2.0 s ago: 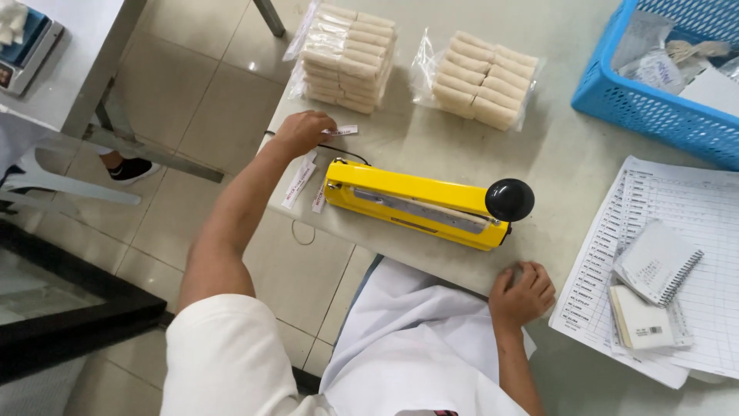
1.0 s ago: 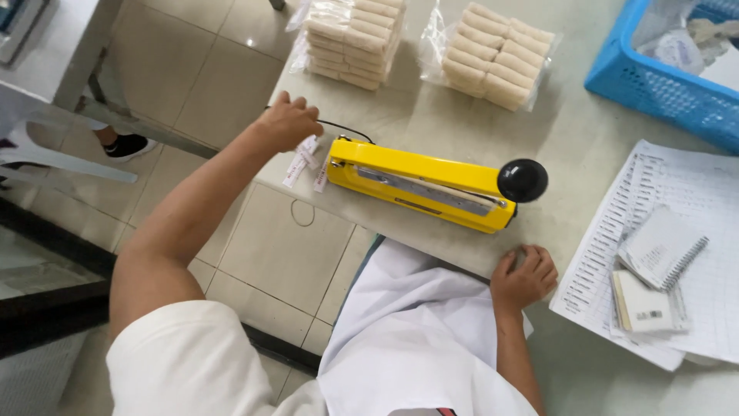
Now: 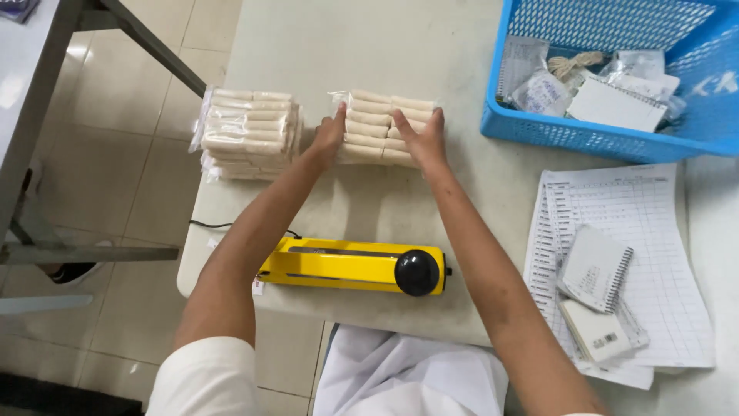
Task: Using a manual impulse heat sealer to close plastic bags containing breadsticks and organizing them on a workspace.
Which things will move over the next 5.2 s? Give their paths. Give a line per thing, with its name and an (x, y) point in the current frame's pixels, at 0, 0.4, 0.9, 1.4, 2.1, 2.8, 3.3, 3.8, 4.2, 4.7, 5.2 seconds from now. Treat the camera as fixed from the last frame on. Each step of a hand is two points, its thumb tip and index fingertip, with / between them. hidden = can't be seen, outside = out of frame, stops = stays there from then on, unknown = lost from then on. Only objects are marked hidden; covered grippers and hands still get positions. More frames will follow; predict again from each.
clear bag of breadsticks: (388, 122) (398, 124) (391, 112) (396, 117) (392, 120) (571, 198) (422, 321) (403, 307) (403, 316) (389, 339) outside
left hand: (344, 99)/(335, 118) (356, 105)/(350, 121) (356, 75)/(340, 45) (415, 95)/(403, 70) (350, 48)/(344, 32) (334, 310)/(284, 251) (400, 333)/(405, 306) (384, 325)/(392, 295) (381, 322)/(383, 305) (368, 339)/(378, 333) outside/(405, 377)
right hand: (401, 104)/(441, 104) (409, 116)/(446, 103) (408, 92)/(437, 68) (393, 111)/(405, 78) (394, 102)/(397, 88) (580, 245)/(622, 197) (420, 339)/(429, 303) (413, 321)/(414, 295) (411, 320)/(412, 295) (416, 341)/(406, 325) (456, 397)/(452, 391)

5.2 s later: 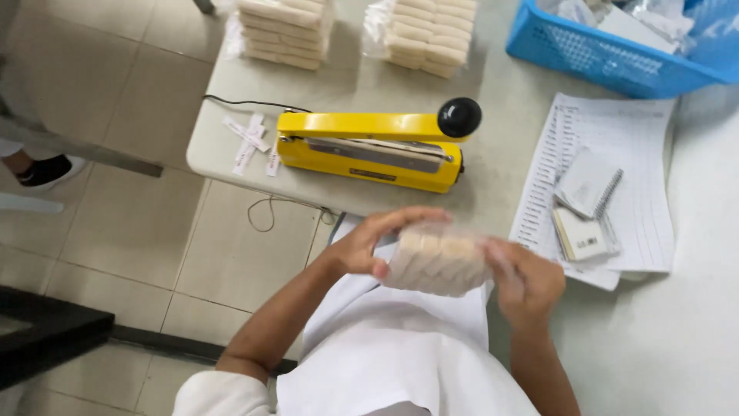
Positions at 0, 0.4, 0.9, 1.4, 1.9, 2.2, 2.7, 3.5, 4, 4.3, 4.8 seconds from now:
clear bag of breadsticks: (436, 260) (422, 211) (379, 194) (376, 197) (377, 195) (376, 196) (386, 214) (426, 230) (429, 215) (420, 197) (411, 197)
left hand: (397, 280)/(438, 224) (413, 218)/(411, 191) (366, 204)/(364, 185) (362, 197)/(361, 182) (352, 177)/(373, 180) (343, 181)/(378, 185) (364, 204)/(397, 194) (394, 263)/(449, 261) (384, 212)/(406, 197) (400, 210)/(396, 183) (249, 137)/(245, 139)
right hand: (483, 242)/(478, 239) (468, 161)/(466, 165) (410, 124)/(413, 125) (433, 119)/(447, 133) (451, 129)/(452, 147) (454, 126)/(451, 143) (418, 218)/(428, 180) (422, 343)/(433, 287) (448, 216)/(454, 201) (432, 213)/(443, 194) (446, 188)/(446, 185)

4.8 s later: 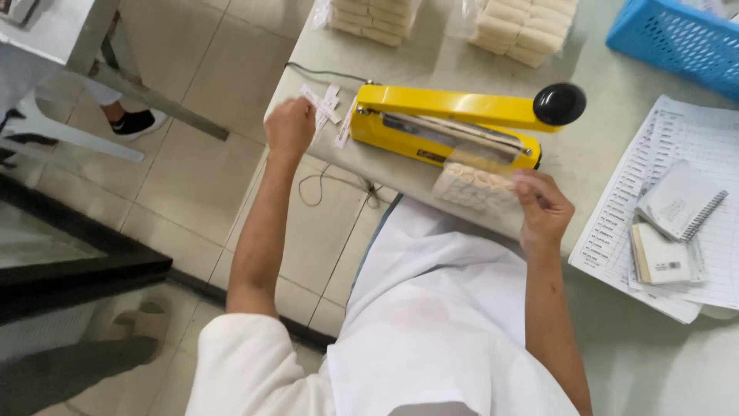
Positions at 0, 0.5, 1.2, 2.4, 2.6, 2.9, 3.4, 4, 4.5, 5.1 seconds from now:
yellow impulse heat sealer: (448, 127) (448, 127) (448, 127) (448, 127) (448, 127) (442, 128) (431, 130) (437, 134) stops
clear bag of breadsticks: (476, 185) (474, 186) (475, 193) (455, 195) (445, 189) (443, 192) (440, 194) (436, 192) outside outside
clear bag of breadsticks: (525, 21) (525, 21) (525, 21) (525, 21) (525, 21) (525, 21) (525, 21) (525, 21) (525, 21) outside
white printed paper label: (320, 104) (309, 87) (515, 185) (476, 137) (460, 130) (468, 135) (458, 136) (455, 143) (397, 51) outside
left hand: (318, 107)/(314, 109) (323, 106)/(317, 106) (476, 173)/(486, 174) (456, 183)/(451, 185) (447, 169)/(441, 174) (441, 173)/(438, 177) (447, 173)/(436, 177) (439, 180)/(428, 160) outside outside
right hand: (516, 180)/(516, 177) (517, 181)/(514, 179) (495, 195)/(498, 188) (512, 137)/(521, 148) (534, 101)/(533, 102) (500, 97)/(520, 112) (506, 114)/(512, 133) (505, 99)/(517, 123) (551, 59)/(553, 54) (467, 16)/(471, 20)

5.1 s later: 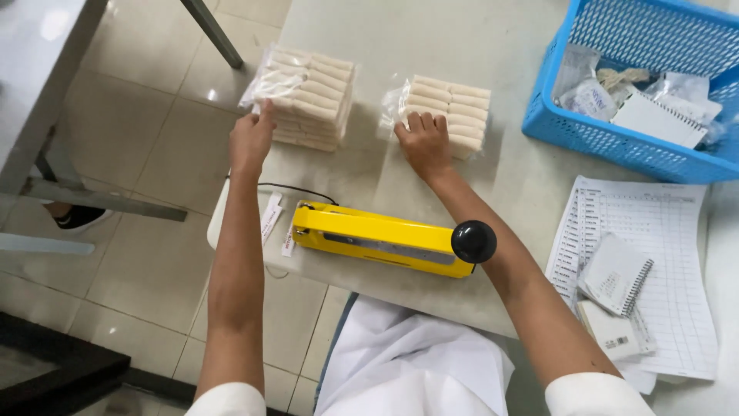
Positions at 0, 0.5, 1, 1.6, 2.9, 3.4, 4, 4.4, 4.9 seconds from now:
clear bag of breadsticks: (305, 83) (304, 116) stops
clear bag of breadsticks: (448, 112) (598, 341) (504, 395) (390, 307) (393, 306) (391, 309) (390, 300) (392, 304) outside
white printed paper label: (254, 87) (250, 153) hidden hidden hidden hidden hidden hidden hidden
left hand: (265, 98)/(270, 122) (432, 286)/(374, 211) (486, 372)/(477, 310) (382, 301)/(372, 255) (379, 302)/(374, 254) (378, 305)/(370, 255) (374, 303)/(367, 255) (357, 271)/(389, 272) outside
right hand: (401, 125)/(405, 129) (664, 173)/(662, 176) (553, 297)/(556, 298) (485, 185)/(481, 189) (456, 218)/(468, 236) (461, 225)/(468, 238) (468, 226)/(459, 242) (493, 249)/(493, 225) (442, 358)/(479, 301)

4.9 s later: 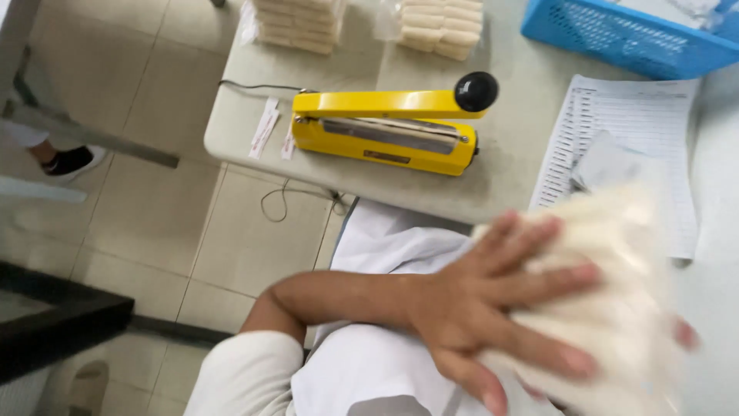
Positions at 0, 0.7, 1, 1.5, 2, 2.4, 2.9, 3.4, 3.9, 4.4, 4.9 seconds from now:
clear bag of breadsticks: (589, 300) (449, 223) (440, 206) (441, 198) (438, 198) (442, 198) (444, 201) (456, 204) (451, 204) (438, 198) (444, 204)
white printed paper label: (264, 131) (264, 131) (264, 131) (264, 131) (269, 138) (284, 143) (443, 178) (466, 201) (457, 190) (442, 190) (451, 200)
left hand: (489, 409)/(573, 357) (409, 228)/(438, 206) (423, 211)/(426, 181) (274, 140)/(272, 135) (293, 154)/(282, 153) (282, 141)/(271, 130) (426, 168)/(430, 170) (461, 220)/(464, 198) (439, 202)/(444, 167) (426, 221)/(429, 200) (437, 204)/(444, 190)
right hand: (451, 233)/(487, 181) (482, 226)/(480, 197) (448, 228)/(463, 202) (472, 192)/(474, 188) (470, 192)/(475, 190) (471, 193)/(474, 191) (468, 199)/(468, 195) (463, 206)/(465, 193) (493, 192)/(476, 195) (491, 206)/(478, 212) (485, 204)/(472, 200)

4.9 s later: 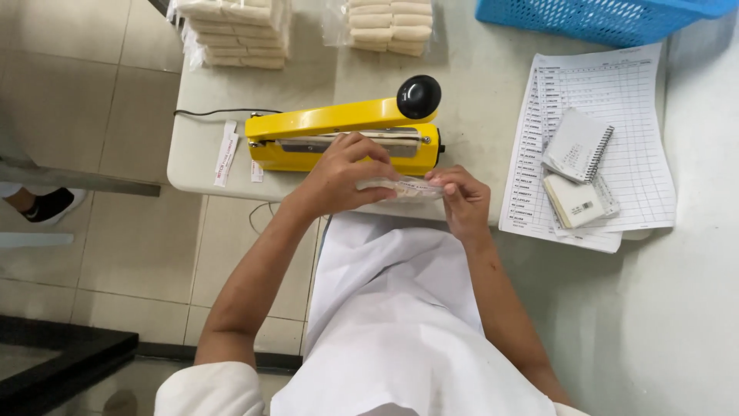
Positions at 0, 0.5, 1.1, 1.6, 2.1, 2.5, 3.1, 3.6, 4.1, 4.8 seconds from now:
clear bag of breadsticks: (404, 190) (401, 188) (373, 188) (360, 194) (359, 195) (356, 192) outside outside outside hidden
clear bag of breadsticks: (389, 18) (389, 18) (389, 18) (389, 18) (389, 18) (389, 18) (390, 5) outside (563, 151) (426, 203)
white printed paper label: (410, 185) (404, 182) (372, 139) (358, 140) (357, 141) (353, 142) outside outside outside hidden
left hand: (396, 191)/(398, 177) (390, 200)/(390, 169) (370, 175)/(366, 168) (355, 171)/(354, 170) (355, 171)/(353, 171) (353, 175)/(354, 172) outside outside (539, 196)/(497, 108) (410, 217)/(412, 192)
right hand: (447, 184)/(435, 181) (452, 181)/(436, 179) (414, 122)/(420, 127) (409, 105)/(422, 116) (413, 104)/(421, 120) (413, 99)/(417, 109) (355, 45)/(363, 33) outside outside/(667, 82) (443, 200)/(438, 188)

